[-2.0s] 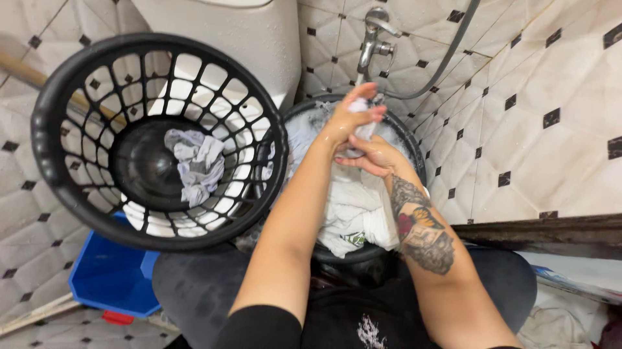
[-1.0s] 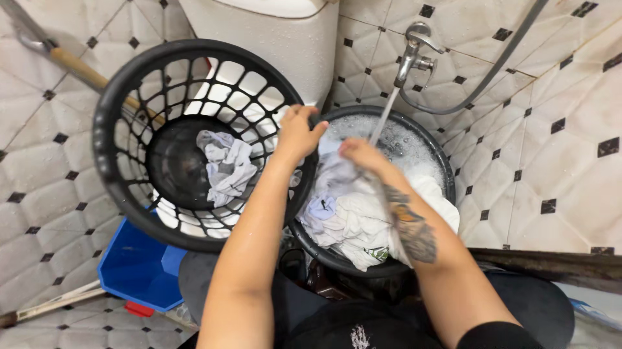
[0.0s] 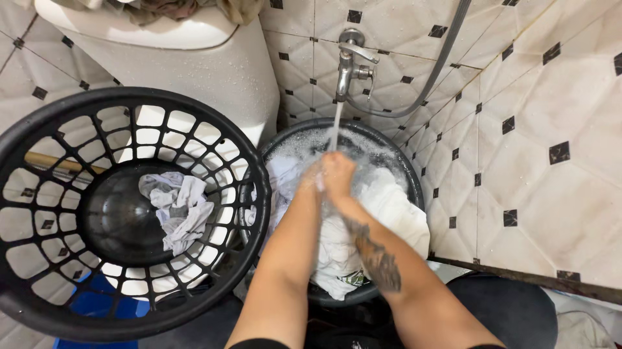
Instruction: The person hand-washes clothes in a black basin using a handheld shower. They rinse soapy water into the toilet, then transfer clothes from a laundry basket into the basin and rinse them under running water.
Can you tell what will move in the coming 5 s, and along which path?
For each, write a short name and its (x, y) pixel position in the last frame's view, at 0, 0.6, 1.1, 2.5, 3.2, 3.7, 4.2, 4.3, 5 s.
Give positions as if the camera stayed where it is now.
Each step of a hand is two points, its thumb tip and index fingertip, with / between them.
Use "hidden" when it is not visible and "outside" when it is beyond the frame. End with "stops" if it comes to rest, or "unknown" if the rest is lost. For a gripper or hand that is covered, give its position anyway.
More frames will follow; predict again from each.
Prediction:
pale lavender-white sock: (322, 180) (338, 173) (336, 173) (325, 159) (339, 178) (356, 151) (325, 148) (261, 145) (166, 225)
left hand: (336, 154)/(341, 157) (320, 168)/(320, 169) (326, 171)/(320, 177) (339, 139)/(346, 142) (330, 164)/(326, 159) (336, 133)/(330, 124) (305, 165)/(305, 160) (293, 162)/(288, 159) (337, 174)/(331, 164)
right hand: (330, 153)/(330, 162) (356, 100)/(365, 89) (368, 56)/(368, 53) (346, 131)/(349, 138) (350, 164)/(359, 163) (354, 131)/(350, 117) (335, 120)/(321, 124) (291, 121)/(280, 116) (339, 172)/(340, 167)

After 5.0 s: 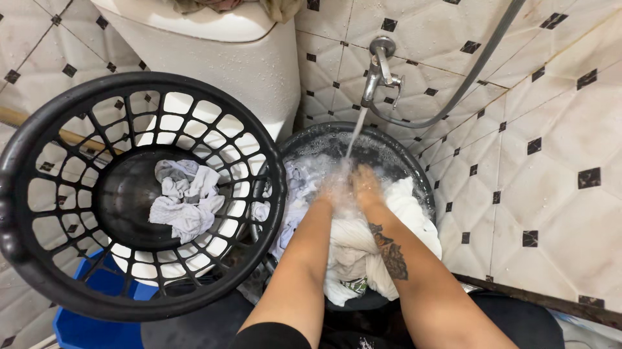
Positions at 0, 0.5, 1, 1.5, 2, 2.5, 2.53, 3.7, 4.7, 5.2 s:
pale lavender sock: (348, 186) (392, 146) (346, 182) (410, 145) (356, 179) (370, 156) (372, 153) (362, 178) (187, 202) (187, 202)
left hand: (353, 183)/(347, 173) (344, 165)/(337, 154) (332, 182)/(330, 180) (376, 169)/(373, 155) (347, 184)/(345, 169) (367, 146)/(363, 142) (363, 139)/(362, 137) (370, 158)/(366, 157) (347, 168)/(343, 160) (337, 172)/(336, 157)
right hand: (352, 182)/(353, 177) (406, 119)/(411, 113) (354, 191)/(357, 179) (430, 124)/(439, 111) (368, 161)/(365, 163) (387, 138)/(370, 142) (385, 133)/(368, 137) (336, 190)/(340, 183) (358, 178)/(358, 175) (371, 162)/(375, 161)

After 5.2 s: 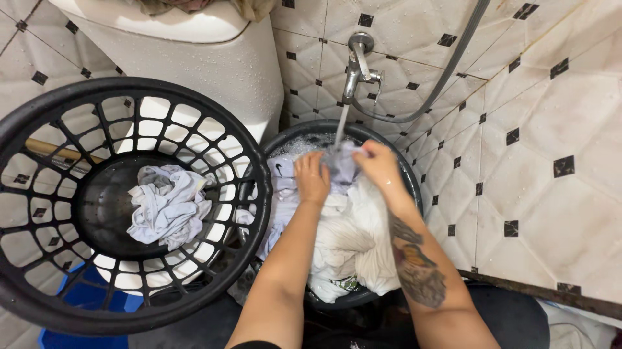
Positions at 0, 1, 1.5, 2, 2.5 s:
lavender sock: (342, 165) (341, 152) (341, 165) (332, 158) (346, 167)
left hand: (322, 168)/(320, 153) (347, 149)/(338, 135) (316, 151)/(319, 146) (329, 147)/(343, 148) (335, 158)/(332, 147)
right hand: (356, 157)/(360, 156) (337, 158)/(336, 144) (366, 148)/(366, 150) (326, 151)/(328, 160) (355, 154)/(363, 156)

